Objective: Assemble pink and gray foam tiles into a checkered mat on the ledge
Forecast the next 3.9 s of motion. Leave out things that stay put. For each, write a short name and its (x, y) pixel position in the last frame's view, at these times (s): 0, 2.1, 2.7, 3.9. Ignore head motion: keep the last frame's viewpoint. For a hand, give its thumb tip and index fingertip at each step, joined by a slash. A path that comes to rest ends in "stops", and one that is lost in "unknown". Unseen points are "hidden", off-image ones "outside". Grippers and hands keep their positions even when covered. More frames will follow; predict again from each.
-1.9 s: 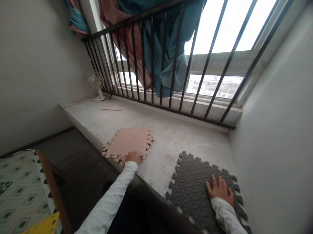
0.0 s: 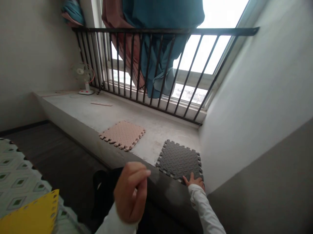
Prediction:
dark gray foam tile: (180, 162) (133, 136) (178, 159) (180, 161)
right hand: (184, 175)/(193, 173) (142, 152)/(143, 146) (193, 187)/(191, 176) (192, 177)/(190, 172)

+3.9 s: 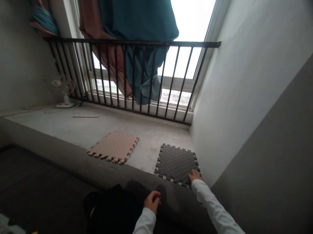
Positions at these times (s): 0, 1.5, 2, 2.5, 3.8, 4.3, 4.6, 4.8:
pink foam tile: (115, 146) (155, 157) (150, 153) (144, 151) (144, 150) (145, 149) stops
left hand: (156, 197)/(159, 194) (174, 182)/(174, 177) (166, 173)/(168, 172) (155, 171)/(156, 165) (151, 175)/(156, 168) (157, 163)/(157, 161) (158, 159)/(160, 160) (158, 160)/(160, 162)

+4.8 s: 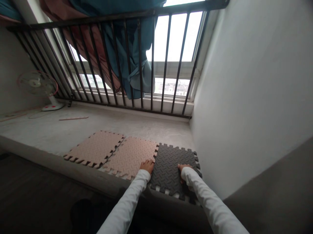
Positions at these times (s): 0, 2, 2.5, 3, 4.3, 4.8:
pink foam tile: (96, 148) (96, 148) (94, 147) (107, 146) (172, 148) (176, 138)
left hand: (152, 166)/(155, 167) (154, 149)/(153, 145) (100, 164)/(101, 163) (124, 152)/(125, 150) (140, 173)/(135, 165) (140, 173)/(135, 165)

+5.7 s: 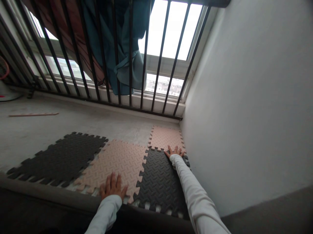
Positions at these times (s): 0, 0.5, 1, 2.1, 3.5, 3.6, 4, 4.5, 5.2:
dark gray foam tile: (61, 159) (61, 159) (61, 159) (75, 148) (135, 133) stops
right hand: (165, 150)/(170, 146) (153, 152)/(159, 147) (144, 153)/(149, 147) (159, 149)/(162, 143) unknown

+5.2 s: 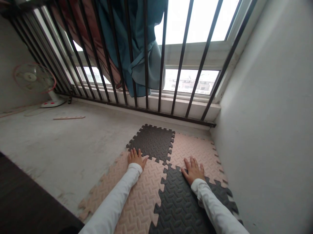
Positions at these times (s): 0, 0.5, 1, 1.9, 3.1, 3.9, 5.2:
left hand: (147, 155)/(138, 148) (134, 157)/(129, 151) (142, 175)/(137, 159) (142, 176)/(137, 159) (142, 175)/(137, 159) (143, 173)/(137, 158) outside/(132, 229)

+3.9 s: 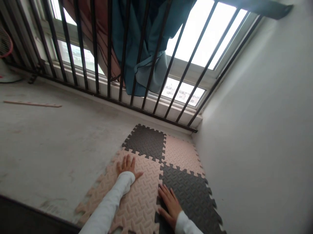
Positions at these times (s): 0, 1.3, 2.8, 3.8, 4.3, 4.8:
pink foam tile: (129, 192) (129, 192) hidden (153, 142) (108, 124) (76, 177)
dark gray foam tile: (146, 142) (146, 142) (146, 142) (124, 136) (104, 130) (71, 151)
left hand: (141, 172)/(133, 158) outside/(136, 223) unknown
right hand: (160, 210)/(158, 190) (188, 194)/(194, 186) stops

